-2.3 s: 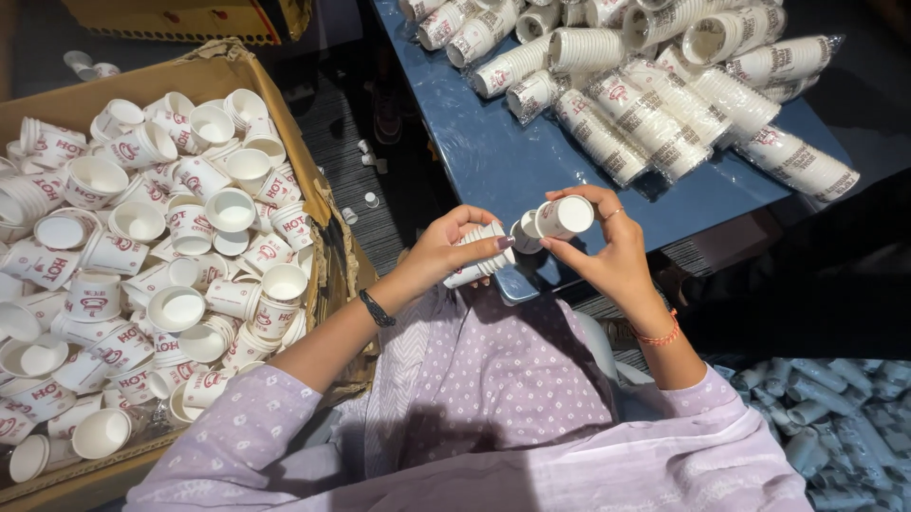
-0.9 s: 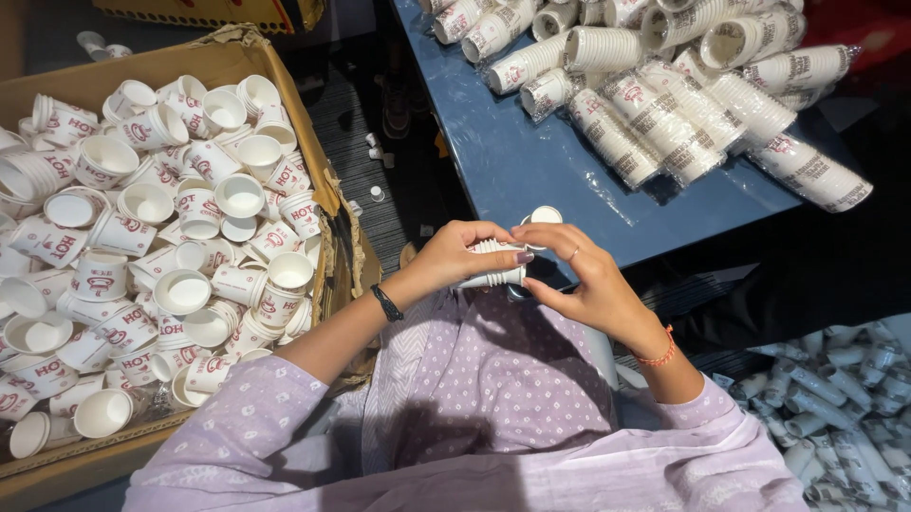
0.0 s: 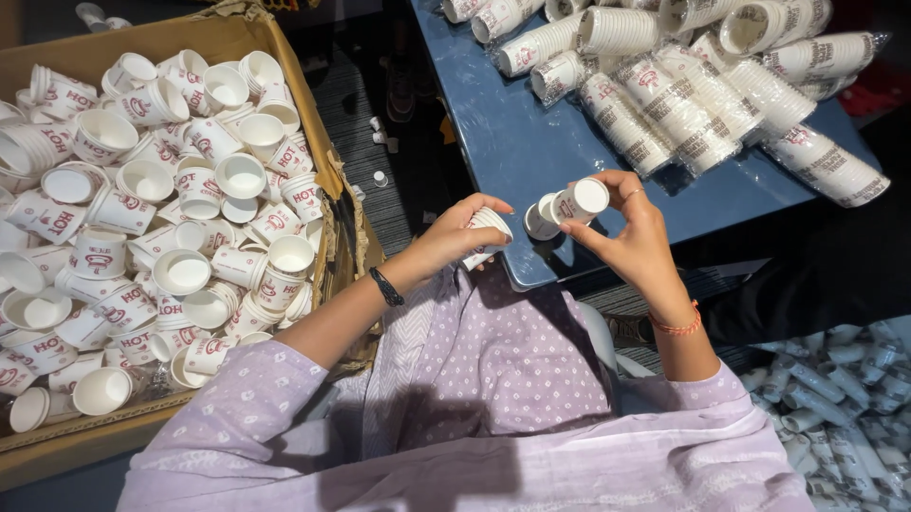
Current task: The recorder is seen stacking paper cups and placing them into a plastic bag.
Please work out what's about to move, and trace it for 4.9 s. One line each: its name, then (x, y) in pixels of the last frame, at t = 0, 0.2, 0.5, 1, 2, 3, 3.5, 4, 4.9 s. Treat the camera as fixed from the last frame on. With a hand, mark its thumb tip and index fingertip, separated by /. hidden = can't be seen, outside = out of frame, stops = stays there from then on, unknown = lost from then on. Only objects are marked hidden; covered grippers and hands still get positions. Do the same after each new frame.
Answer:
short stack of paper cups: (485, 236) (485, 236) (489, 242) (495, 265) (485, 221) (504, 249) (491, 236) (491, 229) (485, 229)
white paper cup: (579, 202) (566, 205) (553, 209) (553, 209) hidden hidden hidden hidden hidden
left hand: (506, 238)/(510, 216) (506, 237)/(506, 213) (507, 248)/(502, 188) (511, 274)/(530, 193) (501, 213)/(473, 159) (520, 262)/(516, 225) (506, 247)/(513, 216) (505, 238)/(510, 208) (499, 236)/(501, 205)
right hand: (562, 227)/(590, 183) (552, 230)/(577, 186) (548, 244)/(557, 199) (524, 294)/(513, 237) (692, 168)/(768, 122) (535, 272)/(532, 230) (568, 234)/(555, 189) (564, 240)/(591, 148) (551, 224)/(577, 194)

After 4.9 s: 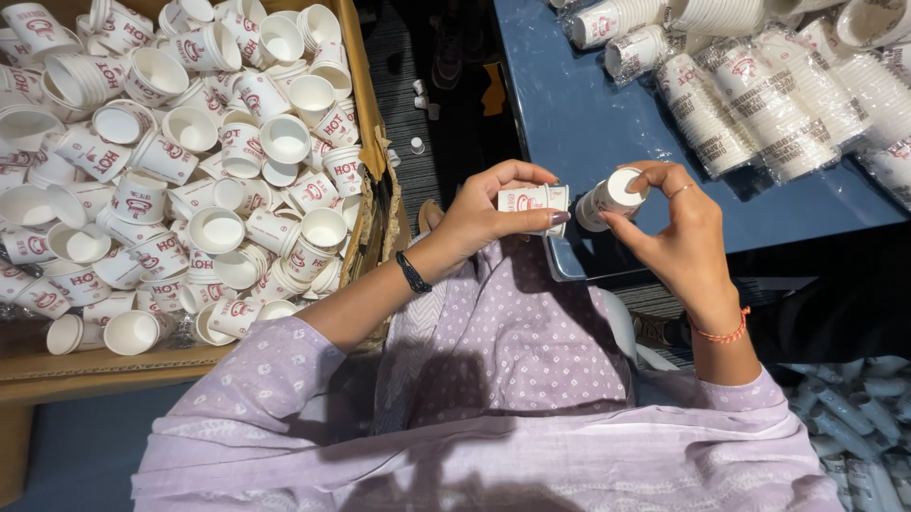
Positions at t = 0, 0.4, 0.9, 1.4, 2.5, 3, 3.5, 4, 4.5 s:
short stack of paper cups: (534, 209) (538, 216) (532, 214) (566, 219) hidden hidden hidden hidden hidden
stack of HOT-printed paper cups: hidden hidden hidden hidden hidden hidden hidden (286, 88) (554, 250)
left hand: (549, 218)/(554, 185) (553, 234)/(555, 198) (553, 239)/(552, 196) (554, 243)/(556, 197) (490, 120)/(496, 111) (305, 164)/(315, 67) (287, 136)/(317, 113) (291, 82)/(275, 57) (545, 234)/(557, 213)
right hand: (605, 212)/(640, 181) (569, 264)/(589, 198) (626, 195)/(642, 166) (578, 256)/(604, 194) (606, 233)/(612, 158) (604, 225)/(629, 153) (603, 225)/(629, 152) (608, 223)/(629, 168) (585, 252)/(617, 201)

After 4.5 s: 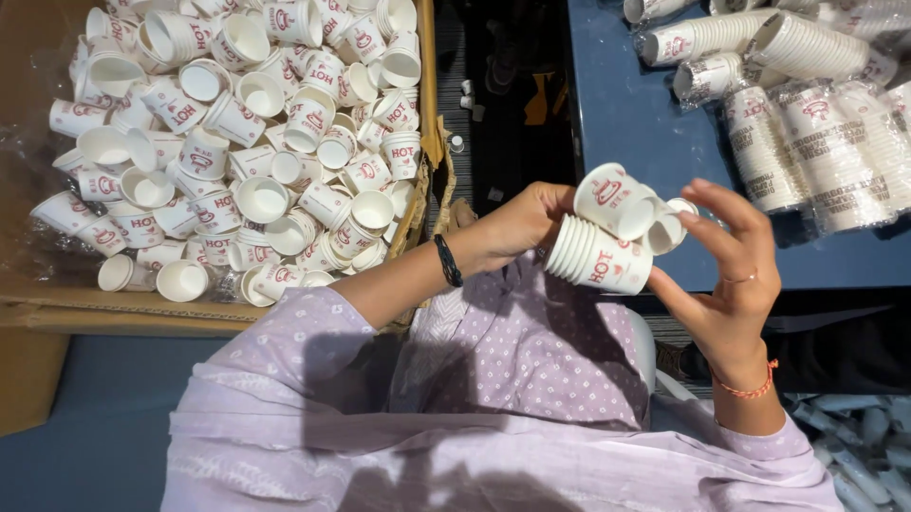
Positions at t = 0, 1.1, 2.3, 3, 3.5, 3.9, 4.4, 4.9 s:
stack of HOT-printed paper cups: (599, 256) (578, 241) (585, 250) (588, 255) (585, 196) (586, 200) (593, 216) (605, 216)
white paper cup: hidden hidden hidden (696, 217) (677, 215) (682, 211) hidden hidden
white paper cup: hidden hidden hidden hidden (579, 244) (596, 246) (721, 202) (688, 201)
left hand: (593, 238)/(608, 220) (580, 210)/(595, 207) (581, 229)/(599, 214) (581, 240)/(618, 227) (581, 195)/(605, 188) (578, 204)/(599, 194) (579, 205)/(597, 192) (581, 204)/(592, 197)
right hand: (638, 260)/(685, 213) (728, 230)/(759, 228) (706, 227)/(730, 195) (695, 241)/(723, 196) (658, 244)/(697, 200) (594, 269)/(622, 228) (707, 241)/(752, 220) (688, 227)/(710, 189)

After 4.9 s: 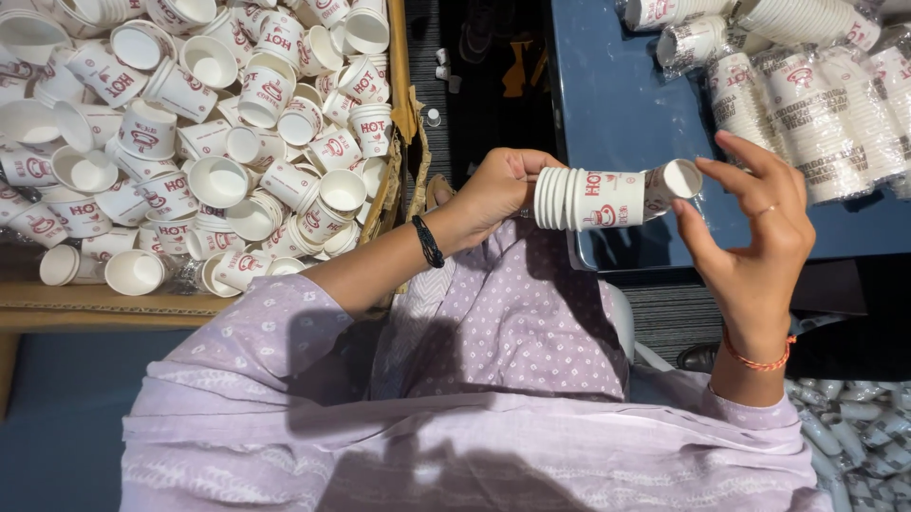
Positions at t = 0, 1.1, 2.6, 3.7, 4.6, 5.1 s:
stack of HOT-printed paper cups: (589, 199) (593, 197) (585, 220) (567, 209) (566, 225) (565, 216)
white paper cup: hidden hidden hidden (628, 212) (678, 179) hidden
white paper cup: hidden hidden hidden hidden (599, 234) (747, 173)
left hand: (565, 187)/(576, 180) (557, 187)/(571, 176) (560, 205)/(573, 195) (565, 200)/(580, 190) (567, 220)/(585, 207) (556, 209)/(571, 192)
right hand: (673, 209)/(696, 169) (669, 196)/(706, 150) (593, 262)/(629, 211) (623, 252)/(662, 214) (589, 269)/(620, 226) (749, 212)/(794, 169)

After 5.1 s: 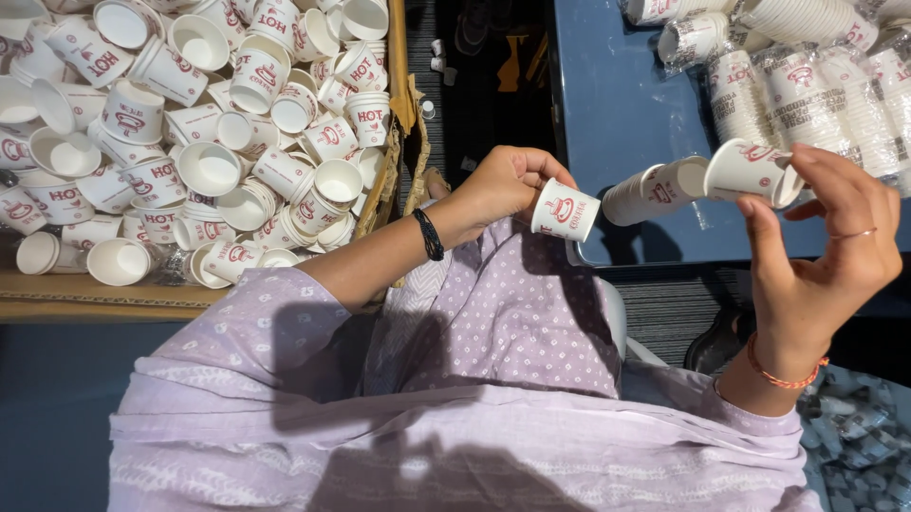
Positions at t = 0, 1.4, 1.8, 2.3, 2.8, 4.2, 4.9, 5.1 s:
white paper cup: hidden (728, 172) (669, 172) stops
left hand: (557, 205)/(572, 188) (582, 214)/(592, 203) (579, 191)/(586, 198) (579, 192)/(585, 197) (579, 183)/(584, 192) outside (380, 116)/(371, 88) (372, 118)/(359, 94)
right hand: (751, 213)/(798, 171) (727, 183)/(757, 166) (870, 194)/(907, 124) (639, 239)/(723, 144) (648, 253)/(687, 175) (651, 309)/(670, 258) (648, 307)/(653, 233) (644, 306)/(652, 231)

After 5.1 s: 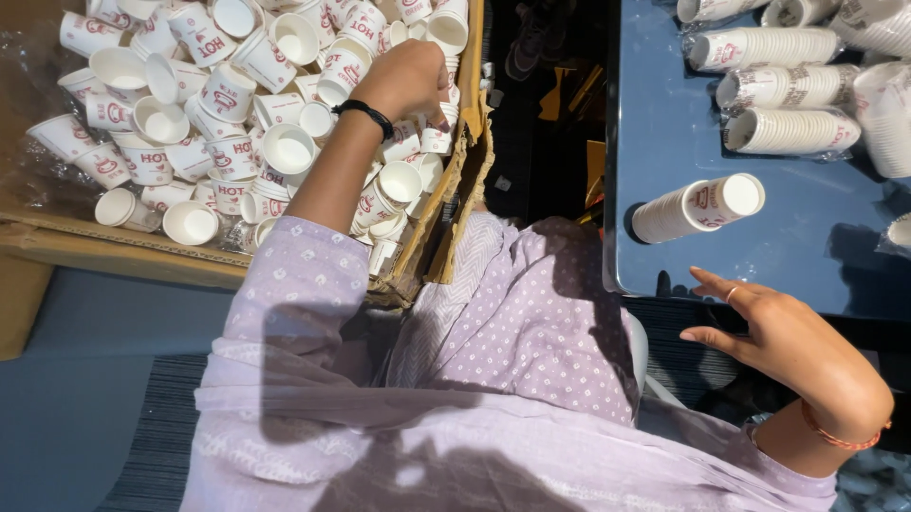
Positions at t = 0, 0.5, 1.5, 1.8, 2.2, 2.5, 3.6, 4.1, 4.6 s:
small bunch of paper cups: (440, 121) (540, 46) (648, 280) (654, 280) (627, 265) (617, 291) (620, 295) (627, 285) (611, 282)
white paper cup: hidden hidden hidden hidden (796, 242) (762, 213) hidden hidden hidden
white paper cup: hidden hidden hidden hidden hidden hidden (758, 210) (734, 211) (734, 211)
left hand: (436, 125)/(427, 102) (536, 59)/(519, 48) (617, 261)/(619, 264) (618, 267)/(617, 269) (599, 254)/(599, 253) (588, 277)/(594, 270) (582, 286)/(592, 282) (597, 277)/(604, 274) (593, 282)/(626, 252)
right hand: (680, 340)/(696, 267) (679, 336)/(689, 280) (676, 315)/(738, 250) (661, 311)/(707, 279) (761, 261)/(820, 255) (755, 229)/(789, 221) (762, 238)/(787, 227) (640, 328)/(656, 280) (778, 246)/(818, 239)

